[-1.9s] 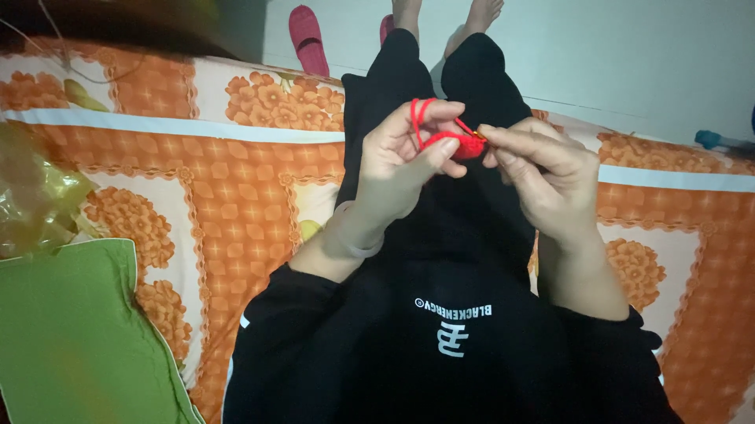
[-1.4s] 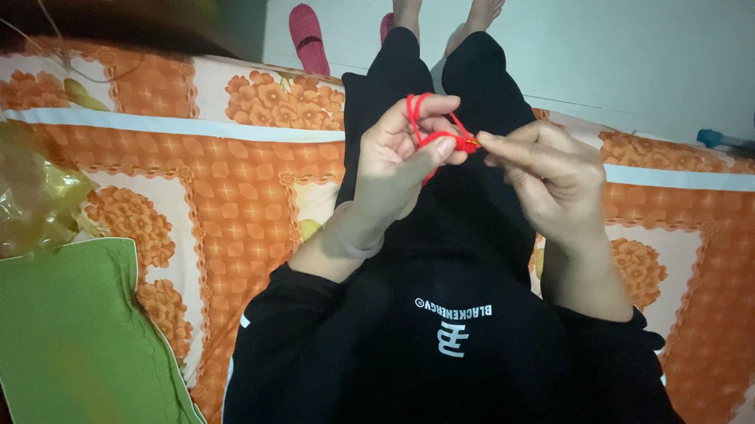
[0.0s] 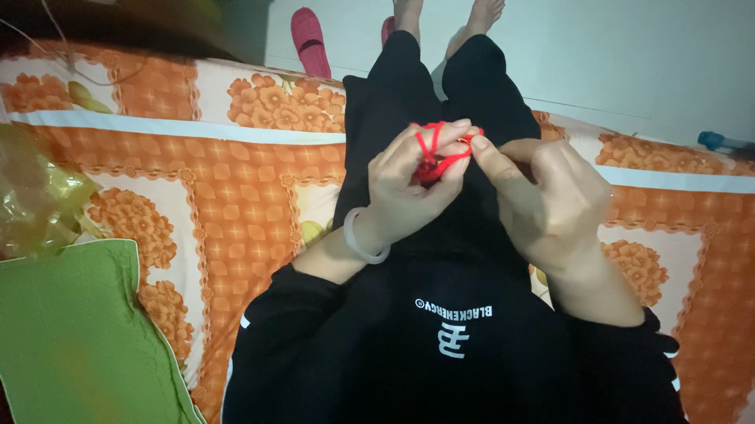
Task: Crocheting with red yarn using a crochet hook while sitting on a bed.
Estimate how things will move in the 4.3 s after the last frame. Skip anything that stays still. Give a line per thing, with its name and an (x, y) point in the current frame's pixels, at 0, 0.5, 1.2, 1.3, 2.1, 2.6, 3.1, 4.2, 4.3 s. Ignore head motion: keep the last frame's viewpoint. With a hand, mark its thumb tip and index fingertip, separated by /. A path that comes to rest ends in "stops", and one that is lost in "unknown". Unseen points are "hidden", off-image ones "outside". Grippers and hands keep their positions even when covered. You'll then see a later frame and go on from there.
red crochet piece with yarn: (441, 163) (444, 146) (446, 117) (445, 116) (437, 152) (430, 148) (436, 151) (446, 145) (447, 144)
left hand: (465, 151)/(463, 129) (467, 154)/(449, 108) (465, 144)/(473, 131) (464, 146)/(475, 131) (451, 149)/(457, 133) (437, 143)/(442, 124) (446, 150)/(449, 118) (467, 154)/(462, 108) (468, 156)/(462, 111)
right hand: (496, 139)/(476, 136) (492, 146)/(482, 134) (495, 139)/(481, 125) (498, 136)/(482, 122) (513, 137)/(478, 137) (511, 145)/(476, 143) (478, 154)/(463, 139) (488, 151)/(475, 134) (490, 150)/(478, 132)

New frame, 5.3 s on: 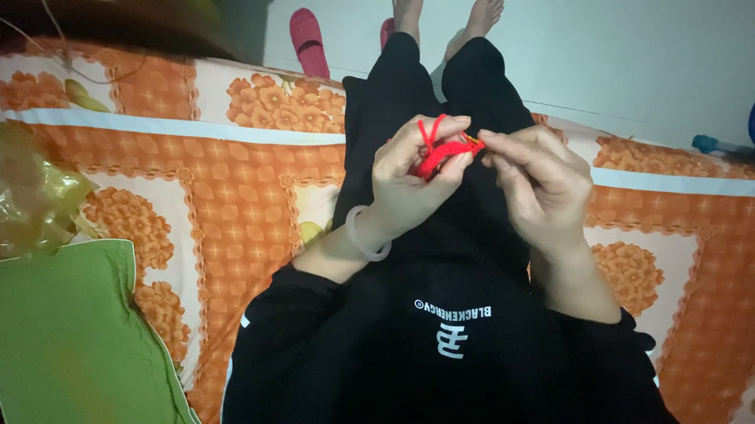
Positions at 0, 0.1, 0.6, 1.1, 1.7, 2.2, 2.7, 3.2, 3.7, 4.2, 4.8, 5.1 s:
red crochet piece with yarn: (448, 151) (449, 152) (449, 145) (447, 143) (440, 153) (436, 149) (441, 157) (437, 150) stops
gold crochet hook: (473, 140) (473, 141) (477, 135) (474, 136) (467, 139) (462, 133) (464, 134) (464, 135) (468, 146) (469, 148) (461, 159) (461, 170)
left hand: (469, 151)/(465, 118) (468, 152)/(464, 119) (468, 157)/(463, 133) (463, 153)/(417, 71) (459, 146)/(438, 107) (460, 149)/(415, 81) (461, 158)/(431, 108) (458, 154)/(418, 80) (451, 158)/(413, 70) (452, 163)/(411, 73) (438, 155)/(438, 67) (441, 157)/(454, 79)
right hand: (497, 150)/(484, 134) (497, 150)/(482, 136) (496, 146)/(483, 130) (491, 146)/(481, 135) (496, 144)/(480, 137) (477, 149)/(468, 130) (483, 145)/(472, 128) (479, 148)/(468, 130) (484, 154)/(474, 141) (494, 149)/(480, 146) (502, 150)/(472, 154) (506, 159)/(473, 166)

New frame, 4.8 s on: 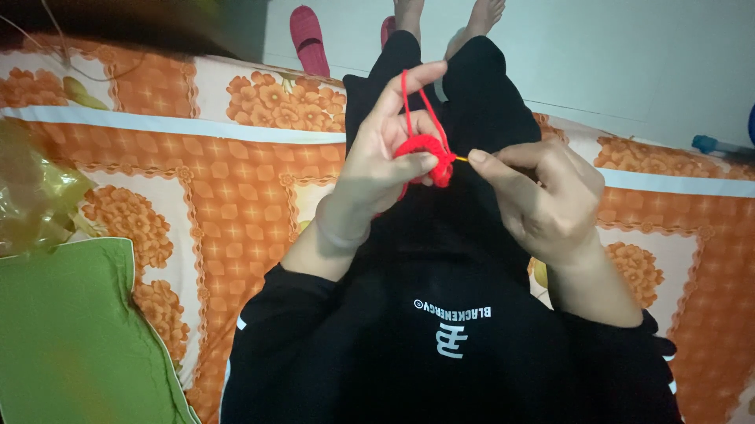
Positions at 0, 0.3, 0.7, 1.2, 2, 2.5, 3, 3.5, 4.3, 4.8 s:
red crochet piece with yarn: (429, 151) (434, 154) (444, 148) (447, 142) (448, 139) (450, 139) (449, 140) (446, 140) stops
gold crochet hook: (462, 159) (462, 170) (476, 150) (479, 140) (479, 136) (473, 143) (469, 143) (467, 140) (478, 131) (475, 133)
left hand: (440, 155)/(440, 67) (443, 157)/(456, 78) (462, 159)/(443, 84) (457, 144)/(436, 81) (445, 136)/(431, 75) (443, 136)/(431, 78) (442, 138)/(430, 78) (438, 134)/(426, 79) (455, 145)/(433, 79) (456, 147)/(434, 81)
right hand: (504, 150)/(473, 154) (508, 159)/(475, 166) (490, 167)/(478, 143) (496, 152)/(485, 135) (501, 146)/(487, 132) (507, 147)/(483, 142) (516, 144)/(480, 141) (514, 144)/(481, 139) (491, 150)/(483, 129) (489, 153)/(479, 132)

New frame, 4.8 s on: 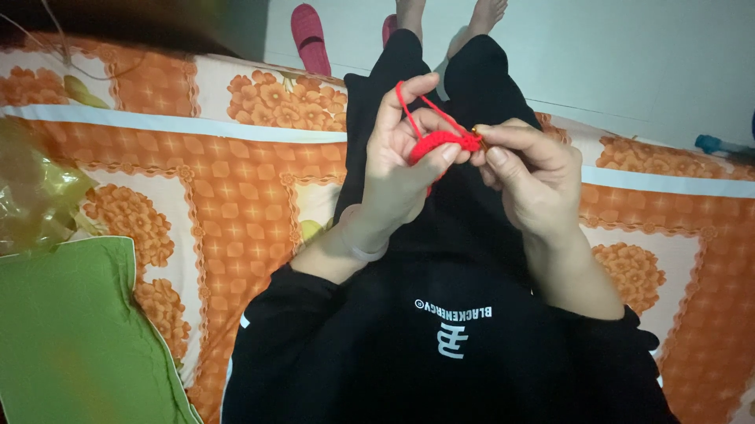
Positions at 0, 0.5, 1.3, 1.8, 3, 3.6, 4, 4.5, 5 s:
red crochet piece with yarn: (444, 140) (442, 139) (436, 139) (432, 150) (438, 129) (440, 158) (446, 156) (438, 124) (452, 146)
gold crochet hook: (477, 133) (473, 136) (466, 140) (463, 138) (467, 145) (468, 139) (474, 135) (469, 135) (462, 136)
left hand: (457, 147)/(435, 80) (450, 140)/(432, 81) (449, 143)/(431, 82) (454, 146)/(423, 94) (472, 167)/(464, 154) (462, 163)/(410, 94) (478, 161)/(429, 112) (463, 159)/(469, 156) (462, 169)/(464, 150)
right hand: (490, 153)/(481, 132) (502, 149)/(485, 135) (497, 142)/(477, 137) (482, 145)/(479, 141) (493, 155)/(479, 146) (493, 154)/(479, 141) (484, 156)/(479, 133) (498, 144)/(484, 130) (497, 138)/(473, 134)

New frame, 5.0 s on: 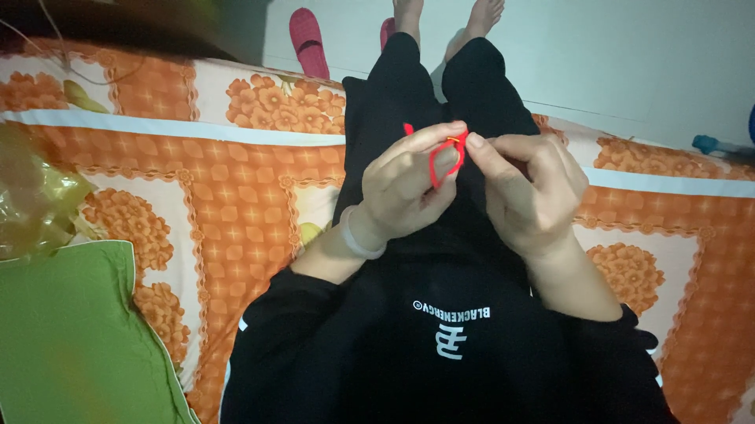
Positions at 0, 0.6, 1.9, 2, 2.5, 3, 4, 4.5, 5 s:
red crochet piece with yarn: (448, 148) (425, 152) (424, 142) (424, 142) (431, 149) (431, 140) (435, 143) (444, 135) (450, 142)
gold crochet hook: (458, 139) (462, 144) (461, 146) (460, 146) (466, 137) (467, 133) (470, 129) (476, 136) (486, 139)
left hand: (458, 171)/(459, 152) (445, 161)/(414, 93) (431, 151)/(410, 99) (430, 150)/(411, 99) (451, 157)/(418, 105) (443, 146)/(415, 124) (455, 142)/(429, 76) (415, 135)/(427, 115) (407, 119)/(426, 76)
right hand: (493, 140)/(468, 137) (504, 138)/(469, 140) (498, 150)/(468, 143) (496, 150)/(465, 143) (514, 142)/(477, 135) (484, 147)/(471, 131) (492, 143)/(482, 123) (514, 140)/(489, 133) (530, 137)/(498, 136)

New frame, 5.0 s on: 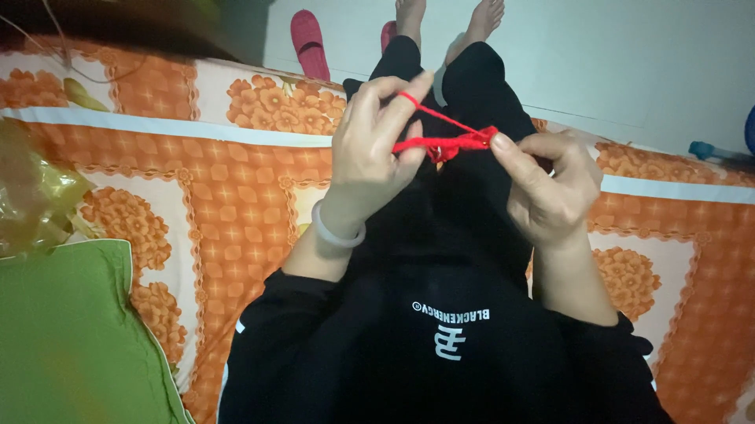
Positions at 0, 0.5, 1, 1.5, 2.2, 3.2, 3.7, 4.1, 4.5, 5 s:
gold crochet hook: (486, 141) (474, 148) (472, 139) (466, 140) (468, 133) (471, 151) (477, 144) (469, 139) (476, 143) (469, 142)
left hand: (408, 121)/(428, 79) (387, 150)/(403, 161) (473, 155)/(456, 103) (463, 147)/(454, 131) (449, 141)/(449, 121) (453, 152)/(453, 97) (457, 154)/(455, 107) (462, 152)/(453, 102) (468, 157)/(456, 108) (460, 155)/(454, 115)
right hand: (530, 140)/(499, 139) (528, 140)/(478, 139) (513, 145)/(474, 134) (475, 161)/(470, 129) (508, 144)/(482, 126) (491, 160)/(472, 142) (488, 160)/(477, 135) (484, 155)/(470, 134) (489, 156)/(475, 135) (488, 150)/(475, 135)

